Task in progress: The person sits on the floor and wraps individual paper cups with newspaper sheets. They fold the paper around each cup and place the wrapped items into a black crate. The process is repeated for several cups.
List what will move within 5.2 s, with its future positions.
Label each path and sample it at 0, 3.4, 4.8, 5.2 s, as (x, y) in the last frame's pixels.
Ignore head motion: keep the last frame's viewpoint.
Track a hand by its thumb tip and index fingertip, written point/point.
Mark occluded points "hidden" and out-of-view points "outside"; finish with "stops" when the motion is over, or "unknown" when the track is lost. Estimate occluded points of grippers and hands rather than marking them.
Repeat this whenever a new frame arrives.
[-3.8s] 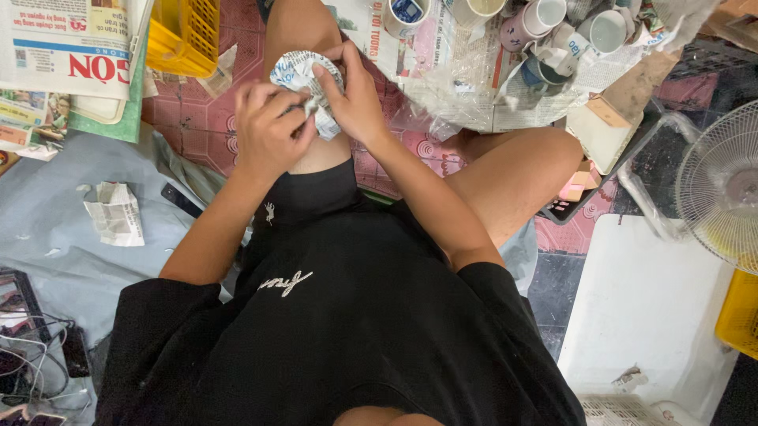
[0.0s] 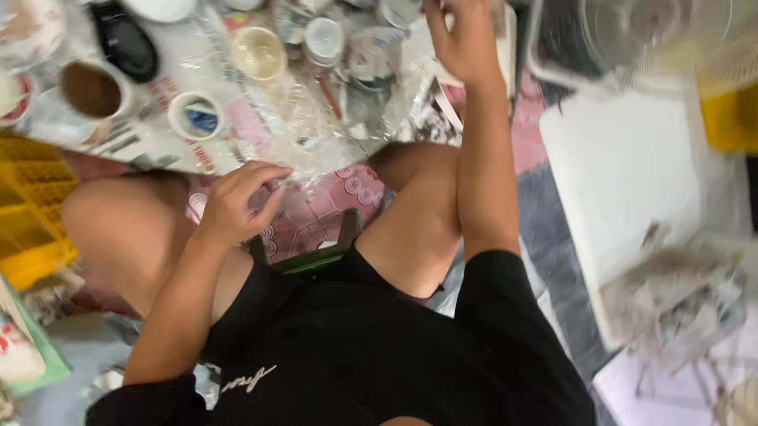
left hand: (280, 188)/(285, 171) outside (251, 205)/(233, 162) (181, 145)/(192, 142)

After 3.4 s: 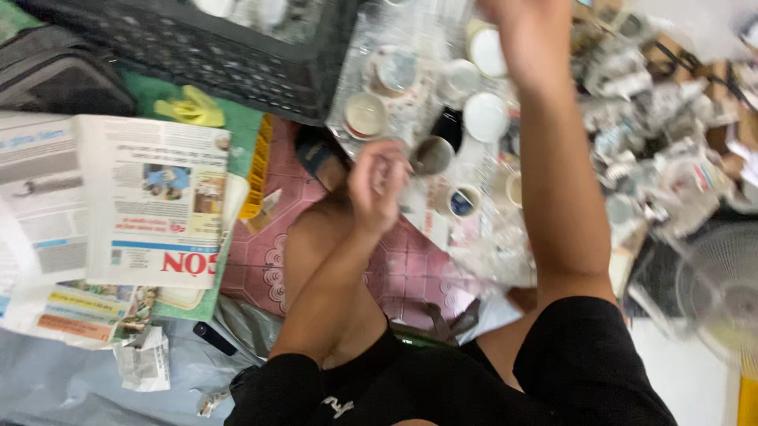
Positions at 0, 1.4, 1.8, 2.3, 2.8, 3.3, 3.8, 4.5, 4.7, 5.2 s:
newspaper sheet with green photo: hidden (515, 257) (503, 247) (512, 294) (513, 274) (470, 280) (453, 244) (489, 238) (486, 240) (410, 268)
left hand: (403, 164)/(396, 136) (514, 291)/(520, 252) (483, 215)/(484, 214) (525, 280)/(525, 248) (496, 223)/(505, 212) (466, 206)/(486, 222) (430, 176)/(451, 169) (486, 227)/(471, 175) (464, 198)/(459, 189) (377, 254)/(373, 229)

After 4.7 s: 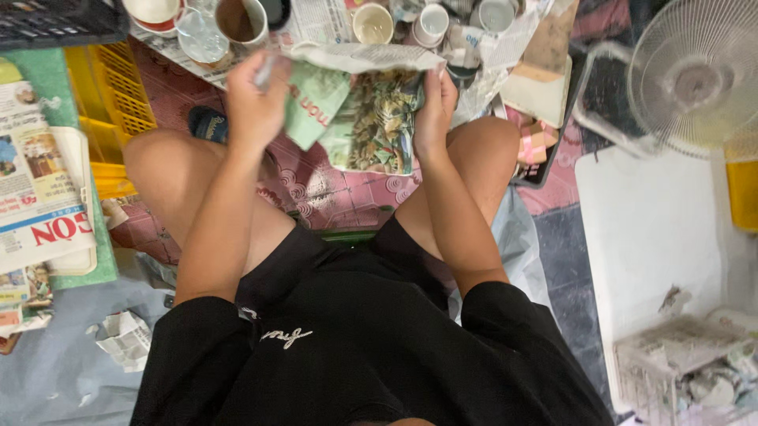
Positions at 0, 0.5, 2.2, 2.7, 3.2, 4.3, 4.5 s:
newspaper sheet with green photo: (353, 109) (276, 159) (270, 149) (262, 178) (280, 174) (263, 192) (259, 191)
left hand: (294, 65)/(288, 59) (211, 144)/(177, 112) (286, 170)/(284, 147) (231, 197)/(207, 183) (232, 210)/(229, 206) (228, 190)/(233, 185) (246, 167)/(227, 143)
right hand: (430, 70)/(415, 67) (334, 121)/(336, 136) outside (296, 184)/(276, 183) (297, 191)/(283, 194) (283, 224)/(258, 186) (282, 228)/(262, 186)

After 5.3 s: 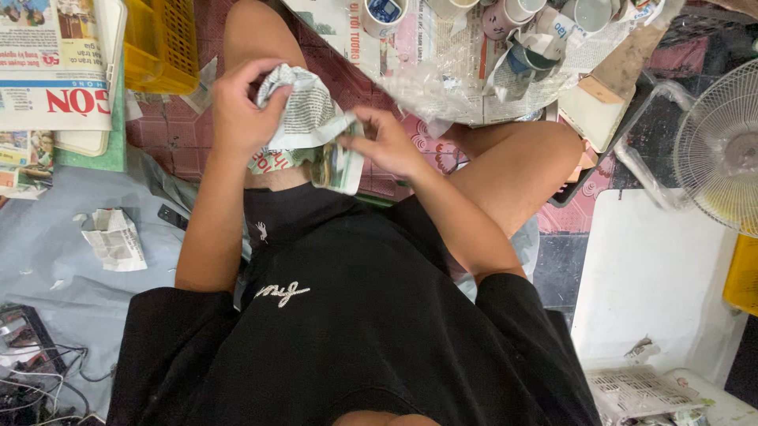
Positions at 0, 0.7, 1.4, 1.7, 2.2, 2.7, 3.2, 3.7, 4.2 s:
newspaper sheet with green photo: (302, 124) (291, 124) (293, 106) (291, 107) (301, 99) (294, 96) (306, 84) (357, 64) outside
left hand: (288, 87)/(280, 64) (271, 98)/(275, 68) (268, 130)/(270, 127) (274, 116)/(272, 104) (286, 129)/(290, 108) (292, 132)/(306, 120) (289, 106)/(301, 103) (339, 79)/(357, 81) outside
right hand: (340, 141)/(335, 129) (313, 198)/(287, 100) (298, 146)/(279, 114) (288, 134)/(282, 104) (293, 100)/(323, 65) (293, 97)/(330, 52) (322, 83)/(317, 64) (371, 64)/(375, 43) (474, 54)/(482, 24)

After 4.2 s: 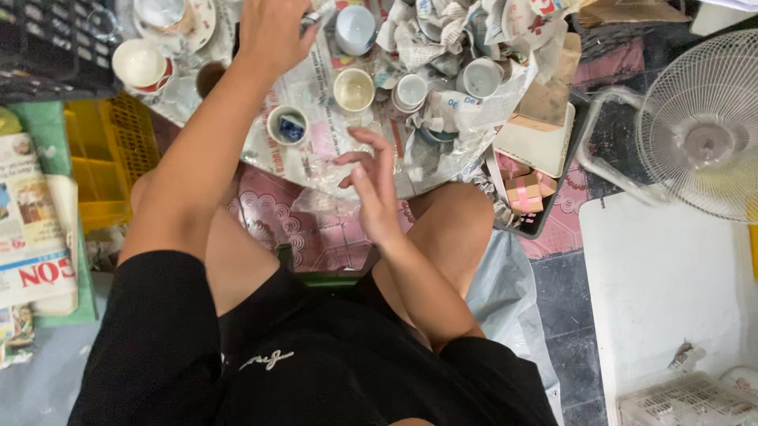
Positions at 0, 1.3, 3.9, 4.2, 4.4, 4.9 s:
newspaper sheet with green photo: (310, 17) (324, 29) stops
torn newspaper sheet with blue lettering: hidden hidden hidden outside (220, 146) (350, 168)
left hand: (310, 29)/(307, 17) (162, 105)/(158, 81) (132, 97)/(100, 69) (120, 85)/(143, 57) (191, 129)/(247, 104) (358, 208)/(343, 132)
right hand: (353, 167)/(359, 133) (264, 178)/(253, 165) unknown

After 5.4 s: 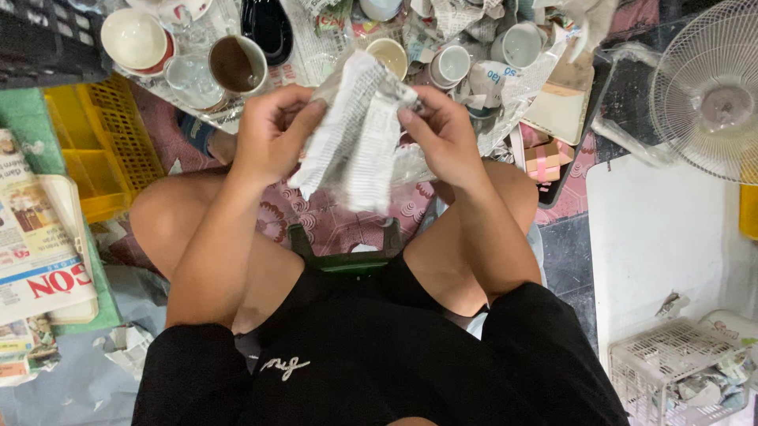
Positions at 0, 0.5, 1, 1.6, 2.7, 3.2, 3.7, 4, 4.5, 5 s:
torn newspaper sheet with blue lettering: (355, 133) (346, 161) (325, 167) (302, 154) (346, 160) (254, 256) (268, 259) (262, 254) (259, 247) (252, 238)
left hand: (322, 111)/(327, 105) (320, 109)/(311, 100) (325, 126)/(317, 119) (312, 131)/(303, 112) (334, 132)/(328, 87) (182, 259)/(111, 256) (312, 272)/(255, 239) (316, 269)/(283, 219) (313, 257)/(274, 207) (308, 251)/(270, 203)
right hand: (402, 113)/(394, 97) (398, 105)/(393, 117) (337, 180)/(385, 86) (304, 232)/(353, 131) (344, 145)/(386, 98) (291, 196)/(287, 181) (282, 190)/(304, 197) (303, 157)/(294, 144) (306, 25)/(316, 17) (291, 35)/(299, 31)

